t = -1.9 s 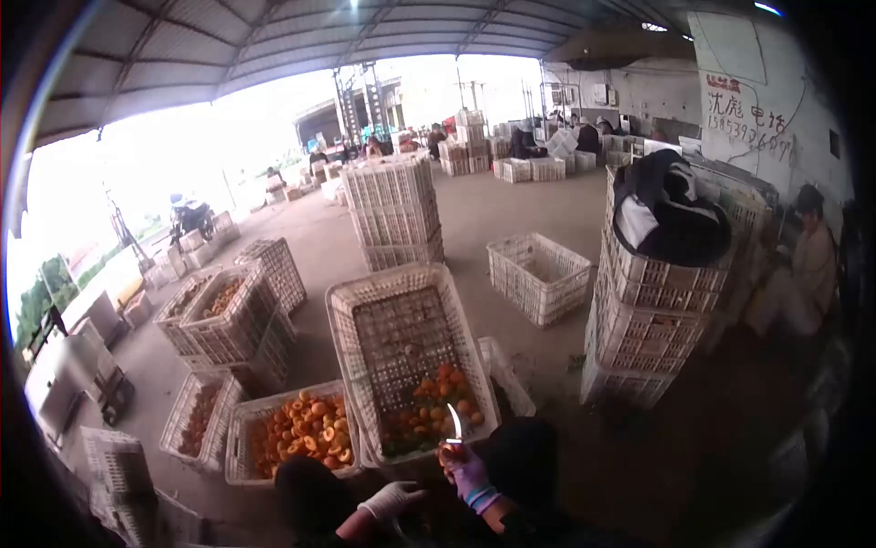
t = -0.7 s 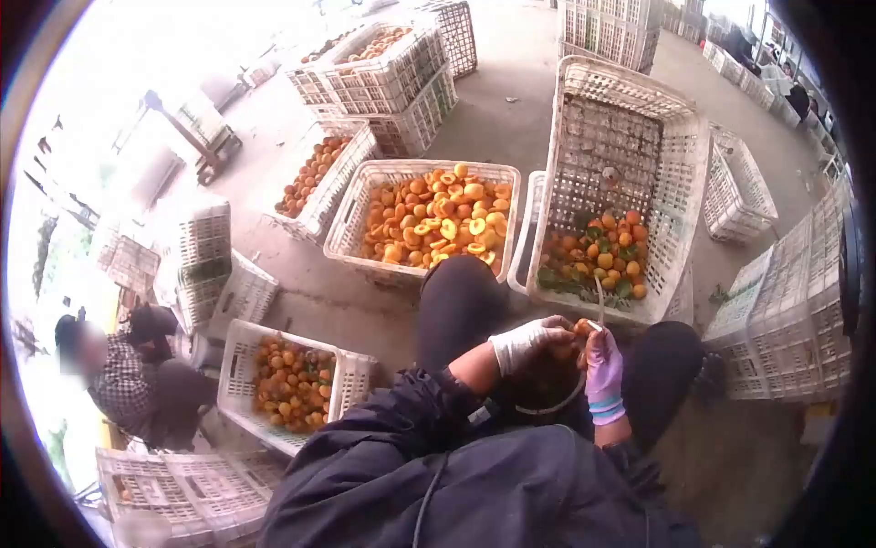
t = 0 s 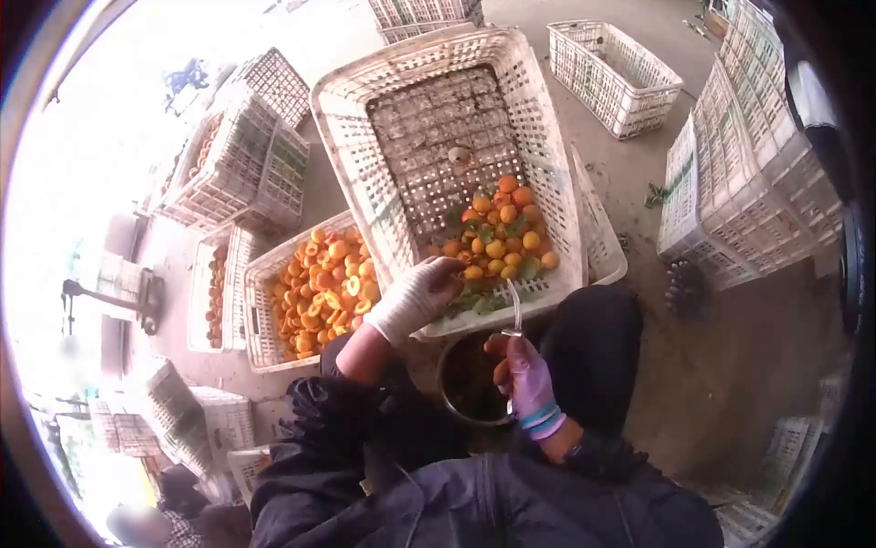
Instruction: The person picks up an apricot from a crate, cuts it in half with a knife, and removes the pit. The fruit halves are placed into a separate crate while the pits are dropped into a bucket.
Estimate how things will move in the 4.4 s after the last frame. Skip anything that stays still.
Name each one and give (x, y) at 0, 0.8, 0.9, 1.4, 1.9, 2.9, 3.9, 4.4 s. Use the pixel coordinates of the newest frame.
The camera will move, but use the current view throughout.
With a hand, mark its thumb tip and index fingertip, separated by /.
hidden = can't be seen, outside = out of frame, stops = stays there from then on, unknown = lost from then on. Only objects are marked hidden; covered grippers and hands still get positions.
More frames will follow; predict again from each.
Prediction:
curved knife with red handle: (516, 326) (546, 317) (548, 317) (528, 316) (478, 354) (459, 377) (452, 364) (476, 377)
orange apricot: hidden hidden hidden (496, 319) (435, 346) (432, 367) (431, 351) (403, 349)
left hand: (457, 279)/(463, 259) (511, 185)/(515, 165) (516, 176)/(517, 160) (480, 299)/(498, 295) (435, 346)/(438, 325) (436, 374)/(432, 341) (434, 355)/(436, 330) (393, 342)/(415, 333)
right hand: (521, 333)/(497, 338) (540, 320)/(519, 323) (545, 313)/(528, 323) (527, 322)/(510, 313) (485, 363)/(477, 359) (459, 383)/(468, 378) (449, 370)/(461, 364) (481, 387)/(488, 378)

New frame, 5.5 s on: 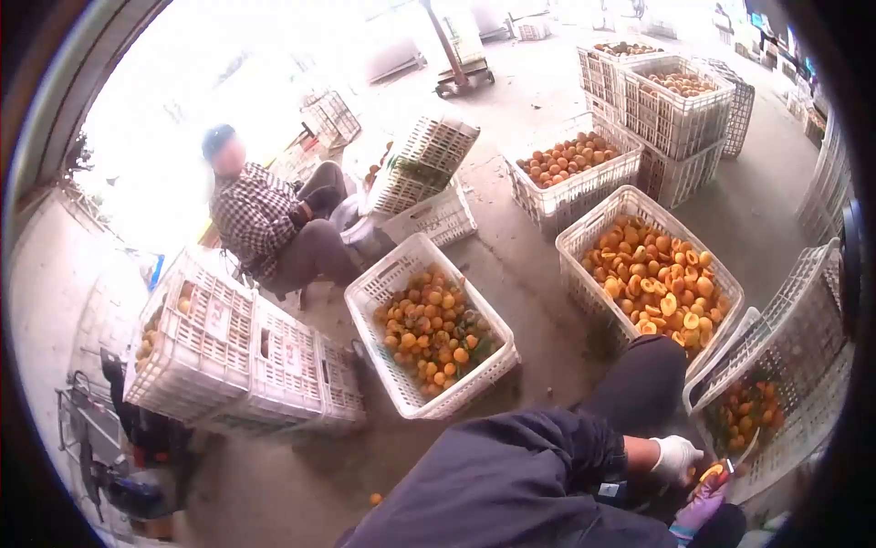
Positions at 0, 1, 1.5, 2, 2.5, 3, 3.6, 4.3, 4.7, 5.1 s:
curved knife with red handle: (731, 464) (707, 475) (727, 476) (742, 479) (739, 485) (740, 486) (737, 485) (700, 475) (697, 472) (701, 466)
orange apricot: (709, 478) (698, 476) (720, 326) hidden hidden hidden hidden hidden hidden hidden
yellow-orange apricot: hidden hidden hidden hidden hidden (723, 472) (711, 475) (713, 450) (712, 454) (716, 445)
left hand: (690, 472)/(696, 459) (702, 471)/(692, 478) (727, 340)/(730, 320) (748, 426)/(755, 417) (742, 422)/(757, 409) (728, 462)/(732, 457) (717, 480)/(724, 462) (715, 458)/(724, 436) (717, 458)/(721, 441) (722, 449)/(728, 433)
right hand: (714, 474)/(719, 464) (700, 463)/(712, 450) (722, 482)/(723, 471) (740, 484)/(734, 474) (738, 487)/(731, 478) (732, 480)/(733, 473) (729, 486)/(729, 475) (701, 482)/(701, 476) (696, 478)/(695, 477) (700, 471)/(700, 472)

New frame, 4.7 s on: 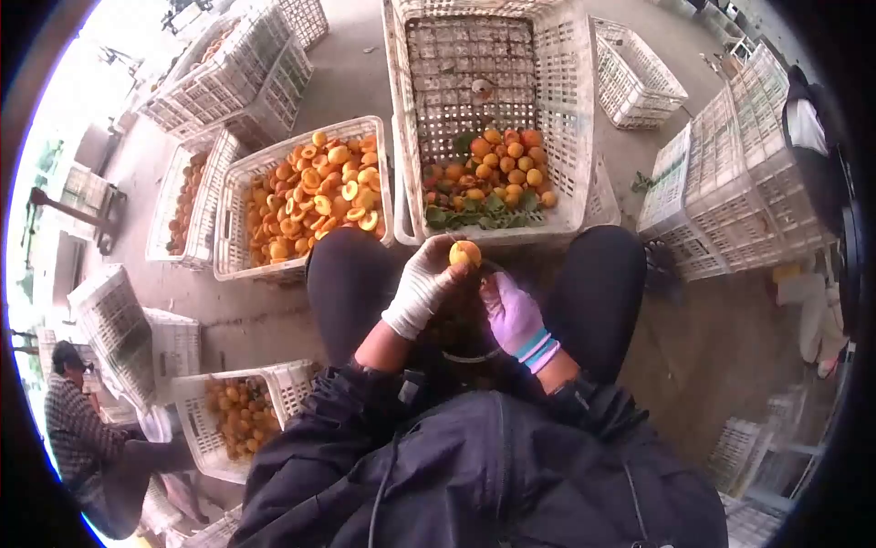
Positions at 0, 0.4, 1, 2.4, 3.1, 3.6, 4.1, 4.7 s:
curved knife with red handle: (483, 275) (473, 272) (496, 260) (512, 229) (509, 235) (528, 239) (557, 240) (552, 243)
yellow-orange apricot: (465, 255) (454, 248) (458, 248) (506, 252) (480, 267) (491, 271) (527, 266) (521, 268)
left hand: (470, 255)/(465, 234) (457, 248)/(459, 223) (472, 251)/(456, 225) (494, 261)/(495, 242) (454, 233)/(489, 244) (471, 243)/(493, 246) (499, 270)/(496, 273) (495, 261)/(485, 260)
right hand: (487, 281)/(490, 278) (478, 277)/(483, 274) (488, 265)/(491, 249) (488, 243)/(493, 228) (500, 255)/(492, 241) (525, 256)/(506, 243) (557, 254)/(535, 241) (546, 260)/(530, 245)

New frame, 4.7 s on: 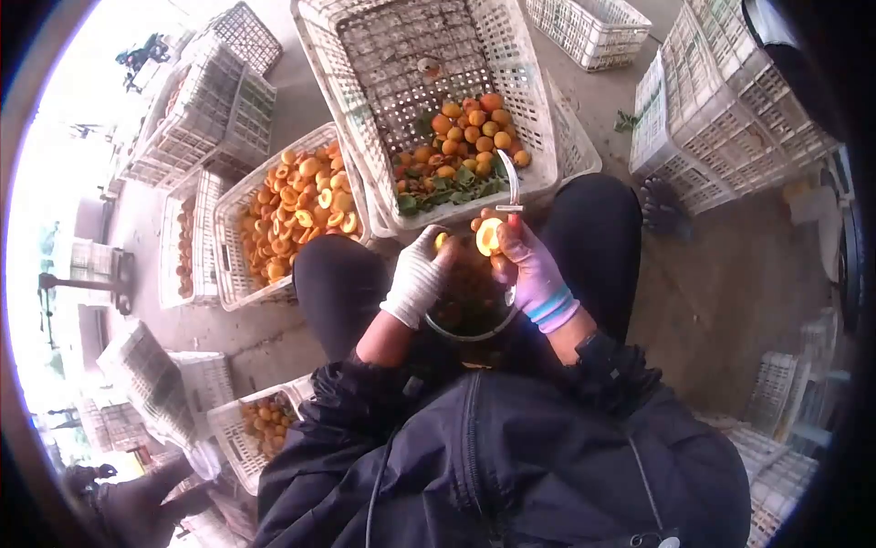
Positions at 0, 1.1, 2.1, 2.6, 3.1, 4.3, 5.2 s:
curved knife with red handle: (512, 204) (485, 215) (491, 192) (525, 196) (481, 216) (472, 259) (463, 255)
red-blushed apricot: hidden hidden hidden (430, 129) (446, 197) (438, 229) (430, 233)
left hand: (461, 236)/(455, 236) (449, 237)/(442, 229) (443, 114)/(435, 115) (443, 131)/(431, 125) (460, 200)/(442, 171) (452, 240)/(431, 200) (435, 235)/(433, 209)
right hand: (507, 224)/(491, 211) (471, 241)/(482, 212) (499, 195)/(480, 206) (534, 198)/(510, 207) (492, 226)/(482, 227) (479, 264)/(485, 264) (464, 262)/(476, 259)

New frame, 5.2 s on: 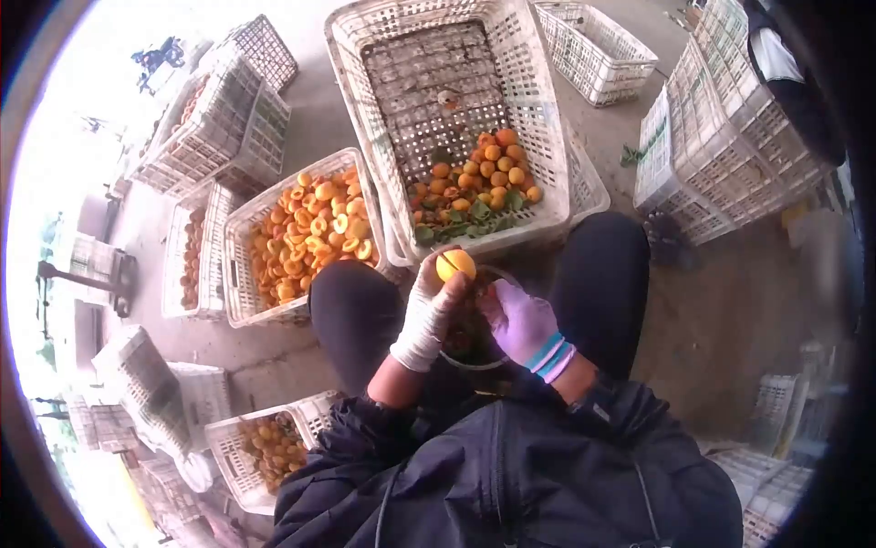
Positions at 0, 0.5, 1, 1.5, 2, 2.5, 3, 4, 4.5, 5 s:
curved knife with red handle: (485, 288) (504, 310) (484, 267) (522, 241) (509, 254) (492, 264) (526, 232) (550, 234) (568, 226) (526, 242)
red-blushed apricot: (456, 266) (420, 261) (476, 292) (504, 273) (455, 288) (355, 245) hidden hidden hidden hidden
bunch of green leaves: (465, 227) (465, 227) (465, 227) (465, 227) (465, 227) (465, 227) (481, 222) (471, 326) hidden hidden
left hand: (462, 268)/(458, 243) (399, 253)/(435, 244) (462, 278)/(487, 279) (474, 277)/(477, 268) (442, 259)/(467, 256) (372, 240)/(360, 222) (520, 216)/(522, 197) (508, 292)/(508, 276) (444, 201)/(447, 186) (485, 233)/(492, 229)
right hand: (486, 294)/(497, 292) (509, 321)/(516, 310) (483, 298)/(481, 263) (517, 268)/(503, 251) (491, 284)/(505, 253) (483, 294)/(485, 261) (520, 246)/(511, 240) (548, 247)/(535, 244) (566, 237)/(551, 235) (512, 255)/(520, 238)

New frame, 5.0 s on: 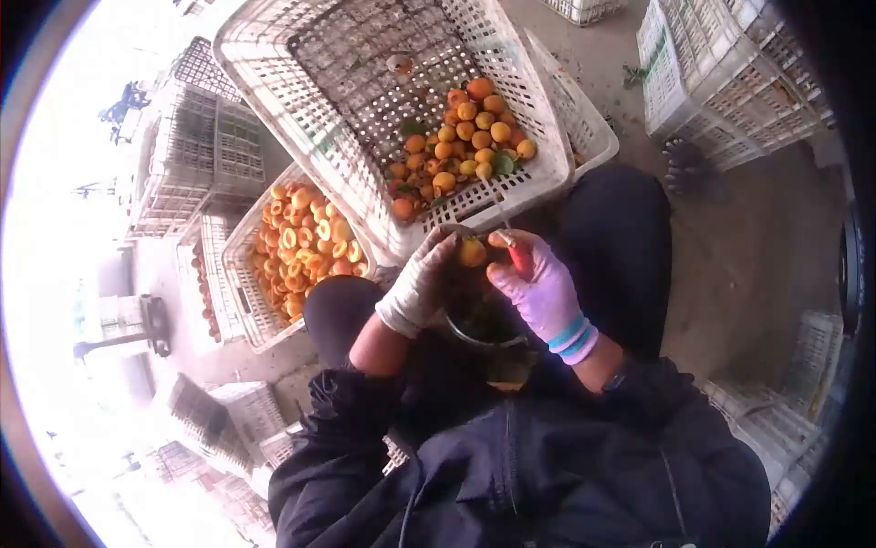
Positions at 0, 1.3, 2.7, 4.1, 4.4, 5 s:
curved knife with red handle: (511, 238) (461, 308) (447, 312) (487, 303) (460, 311) (498, 256)
yellow apricot: (471, 251) (431, 294) (428, 299) (408, 290) (456, 320) (485, 293)
left hand: (460, 236)/(471, 222) (436, 301)/(428, 270) (438, 305)/(431, 268) (380, 278)/(424, 269) (459, 308)/(486, 291) (447, 286)/(463, 276)
right hand: (495, 260)/(503, 234) (465, 319)/(476, 305) (454, 318)/(469, 312) (492, 325)/(499, 308) (462, 334)/(459, 294) (498, 285)/(477, 270)

